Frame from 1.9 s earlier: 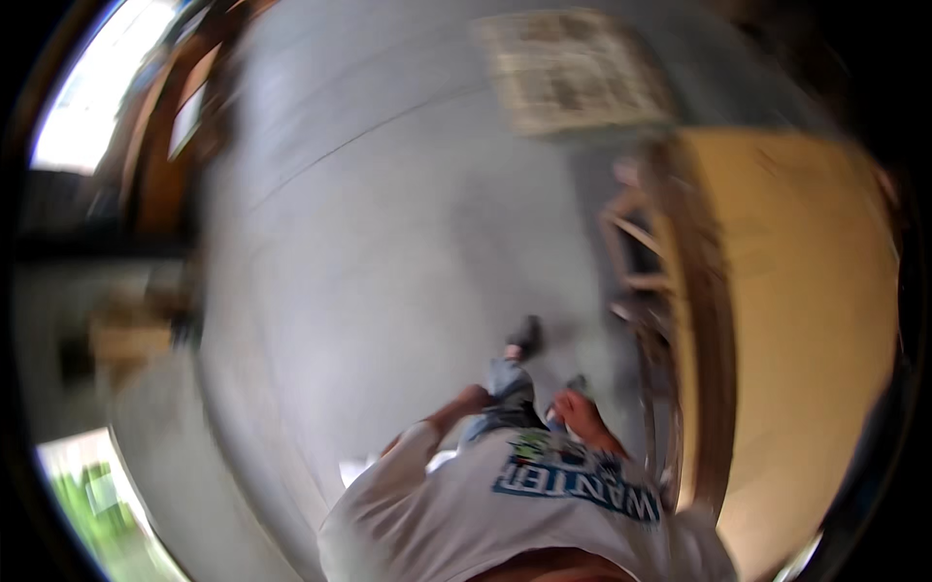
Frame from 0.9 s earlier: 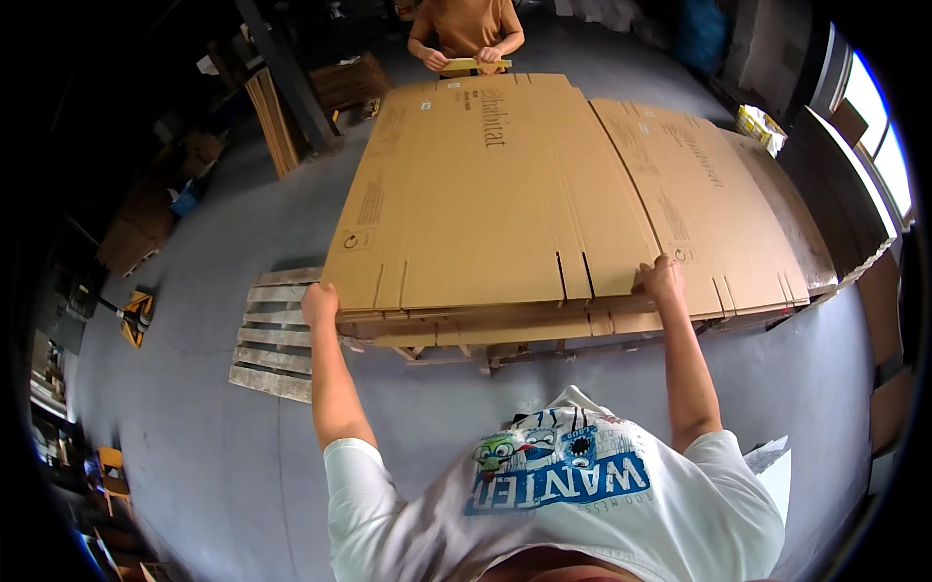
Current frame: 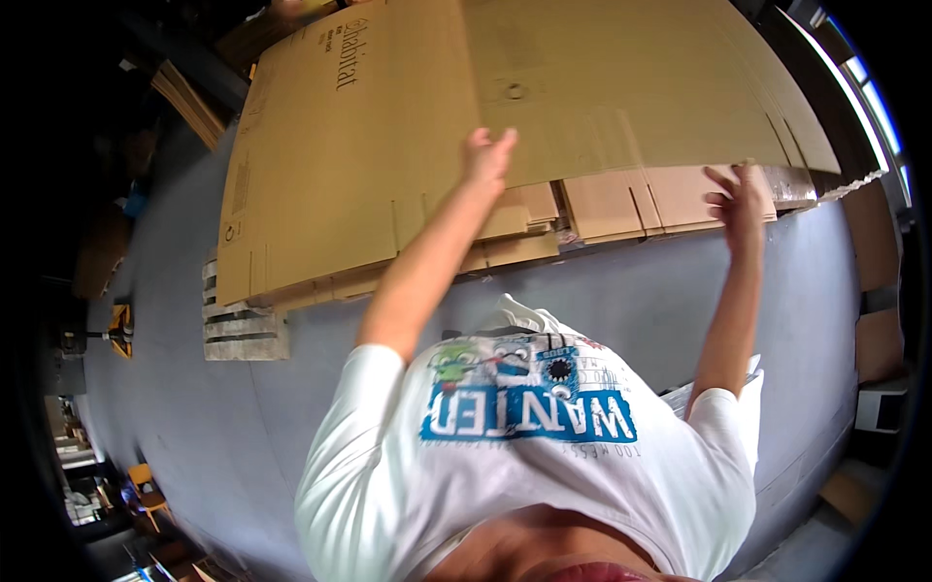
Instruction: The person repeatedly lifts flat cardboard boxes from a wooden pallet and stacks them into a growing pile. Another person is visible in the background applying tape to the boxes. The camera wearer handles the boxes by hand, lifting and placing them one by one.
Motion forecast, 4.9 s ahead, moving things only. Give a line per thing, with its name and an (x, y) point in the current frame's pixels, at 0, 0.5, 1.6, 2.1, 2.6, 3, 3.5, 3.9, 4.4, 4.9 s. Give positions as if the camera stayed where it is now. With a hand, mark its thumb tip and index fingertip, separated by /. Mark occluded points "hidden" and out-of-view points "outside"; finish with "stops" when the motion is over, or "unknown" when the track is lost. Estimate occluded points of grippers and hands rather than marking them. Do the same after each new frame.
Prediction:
flat brown cardboard box: (641, 73) (634, 105) hidden hidden hidden hidden (602, 86) (602, 86) hidden hidden
flat brown cardboard box: (364, 131) (364, 131) (364, 131) (364, 131) (364, 131) (364, 131) (377, 154) (374, 138) (499, 90) (649, 85)
left hand: (513, 129)/(488, 130) (603, 228)/(598, 224) (245, 391)/(248, 408) (240, 554)/(241, 570) (245, 562)/(246, 578) (205, 442)/(202, 446) (266, 255)/(239, 255) (239, 264)/(226, 280) (311, 224)/(310, 218) (591, 142)/(585, 142)
right hand: (746, 162)/(725, 164) (677, 205)/(678, 213) (276, 58)/(299, 52) (180, 84)/(197, 76) (196, 80)/(211, 71) (331, 58)/(347, 51) (531, 164)/(547, 167) (524, 175)/(548, 183) (760, 114)/(774, 103) (658, 179)/(655, 157)

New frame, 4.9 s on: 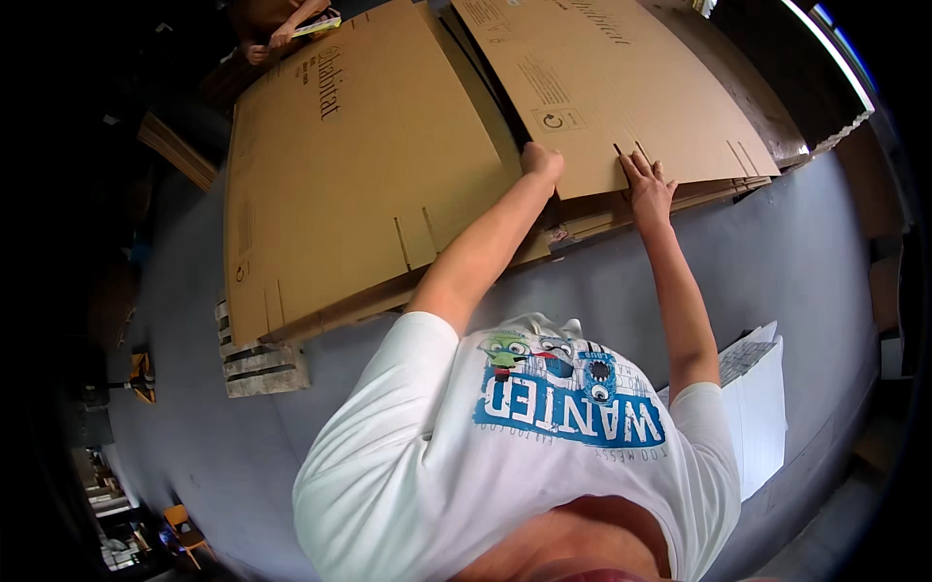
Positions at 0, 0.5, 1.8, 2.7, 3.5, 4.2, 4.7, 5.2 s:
flat brown cardboard box: (619, 80) (607, 90) (580, 85) stops
flat brown cardboard box: (364, 160) (364, 160) (353, 176) (348, 169) stops
left hand: (562, 150)/(556, 151) (302, 248)/(285, 241) (238, 288)/(234, 299) stops
right hand: (633, 179)/(627, 158) (643, 214)/(635, 196) (517, 183)/(540, 190) (510, 188)/(532, 190) stops

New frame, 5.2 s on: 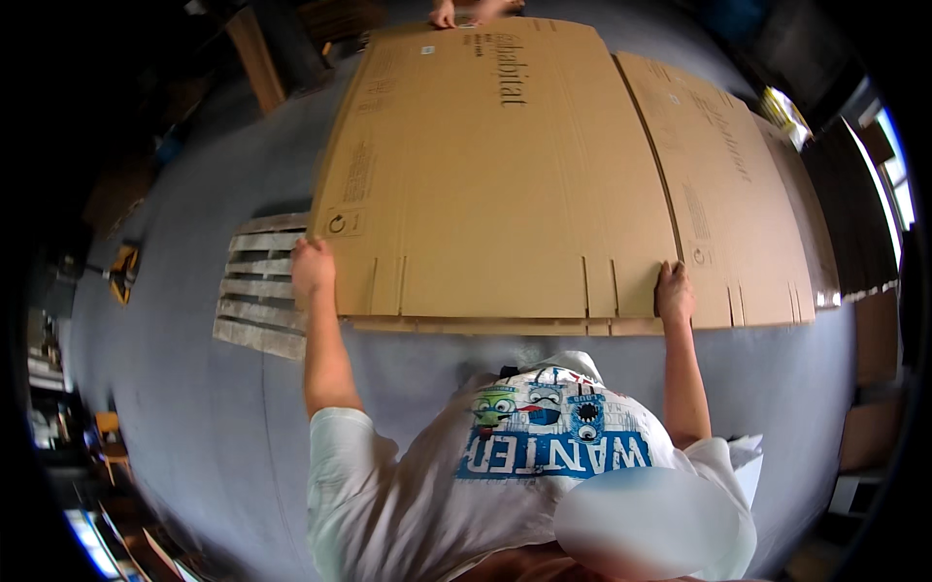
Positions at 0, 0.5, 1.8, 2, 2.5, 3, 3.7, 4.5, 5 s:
flat brown cardboard box: (495, 163) (539, 169) (708, 200) (701, 190) (701, 190) (701, 190) (701, 190) hidden hidden
flat brown cardboard box: hidden hidden (466, 174) (466, 174) (457, 178) (456, 174) (462, 177) (633, 189) (719, 206)
left hand: (318, 235)/(307, 242) (320, 247)/(315, 238) (457, 242)/(447, 224) (347, 256)/(325, 247) (328, 274)/(308, 274) (304, 255)/(295, 259) (306, 254)/(302, 257) (477, 238)/(468, 218) (677, 254)/(668, 247)
right hand: (668, 262)/(676, 267) (681, 245)/(679, 238) (683, 316)/(685, 293) (658, 295)/(668, 279) (627, 285)/(638, 295) (644, 267)/(644, 272) (629, 280)/(635, 277) (811, 305)/(806, 289) (718, 289)/(718, 291)

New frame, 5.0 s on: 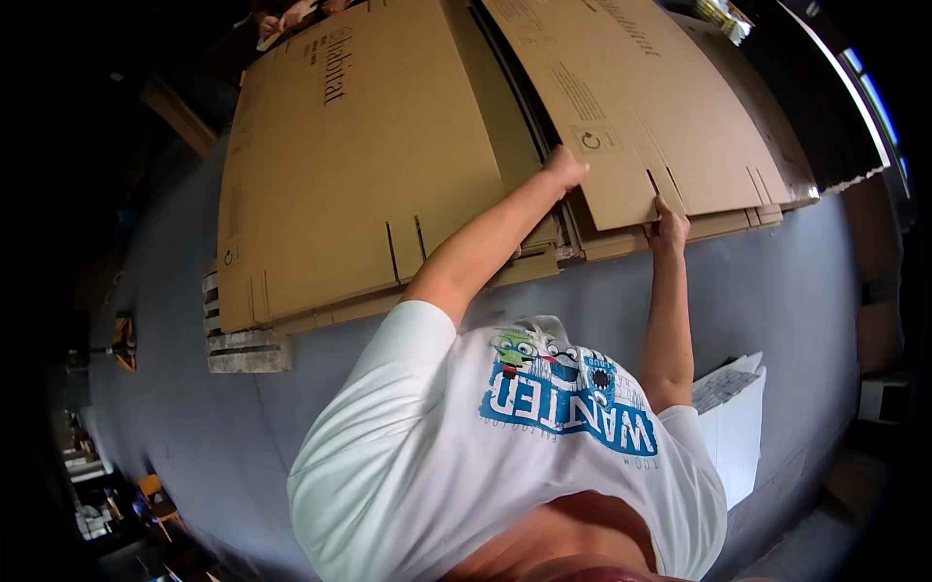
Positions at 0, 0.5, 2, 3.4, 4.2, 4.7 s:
flat brown cardboard box: (641, 102) (639, 97) (580, 90) (580, 90) hidden hidden
flat brown cardboard box: (364, 160) (364, 160) (334, 160) (589, 58) (631, 97) (570, 86)
left hand: (593, 168)/(582, 162) (280, 238)/(270, 231) (237, 282)/(225, 286) (451, 127)/(452, 126) (395, 187)/(387, 172) (239, 283)/(227, 290)
right hand: (661, 200)/(663, 203) (665, 231)/(673, 232) (522, 196)/(534, 211) (728, 188)/(704, 176) (637, 212)/(632, 222) (531, 207)/(546, 203)

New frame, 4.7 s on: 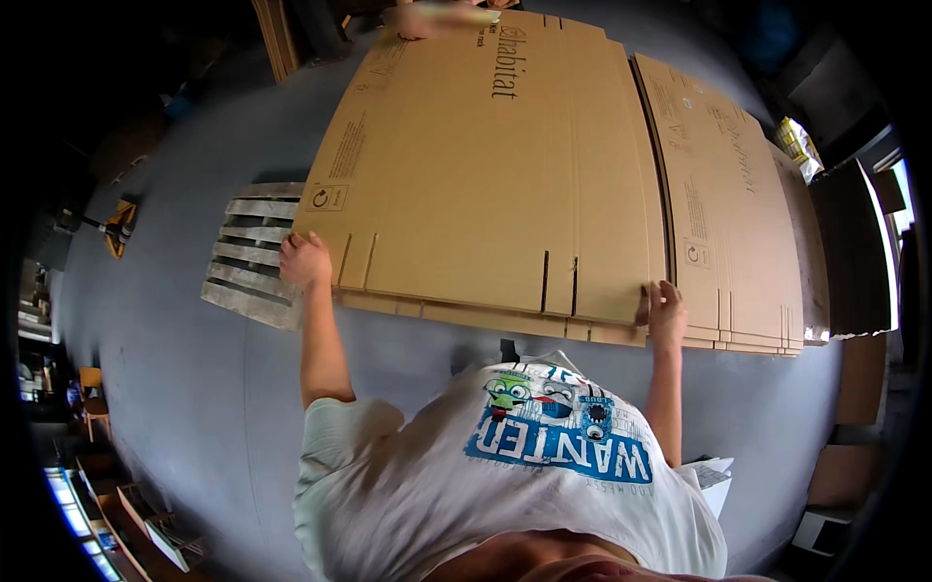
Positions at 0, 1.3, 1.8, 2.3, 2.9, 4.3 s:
flat brown cardboard box: (488, 160) (478, 153) (509, 162) (723, 220) (741, 226) (715, 184)
left hand: (311, 235)/(292, 236) (313, 234)/(293, 234) (302, 229)/(286, 232) (579, 206)/(574, 195) (672, 299)/(672, 295) (295, 233)/(288, 234)
right hand: (653, 287)/(661, 285) (632, 273)/(657, 270) (659, 260)/(670, 259) (818, 349)/(808, 336) (716, 319)/(712, 331) (658, 262)/(673, 258)

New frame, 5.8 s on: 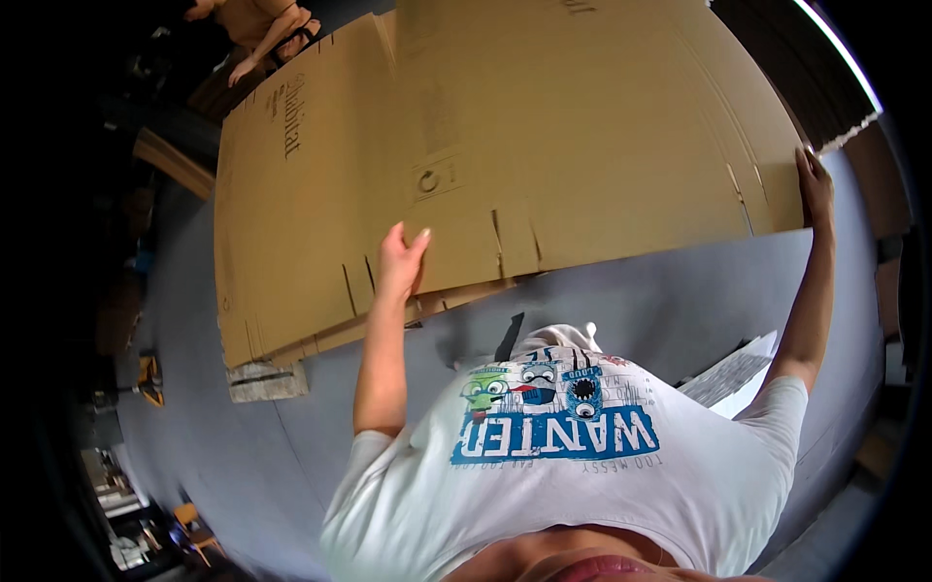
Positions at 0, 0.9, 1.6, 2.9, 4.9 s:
flat brown cardboard box: (590, 116) (635, 112) (609, 114) (640, 109) (729, 28)
left hand: (422, 236)/(415, 228) (514, 215)/(509, 221) (521, 249)/(531, 251) (586, 62)/(554, 33) (655, 126)/(664, 125)
right hand: (795, 149)/(800, 147) (738, 158)/(748, 146) (748, 127)/(751, 138) (714, 215)/(698, 153) (819, 108)/(839, 86)

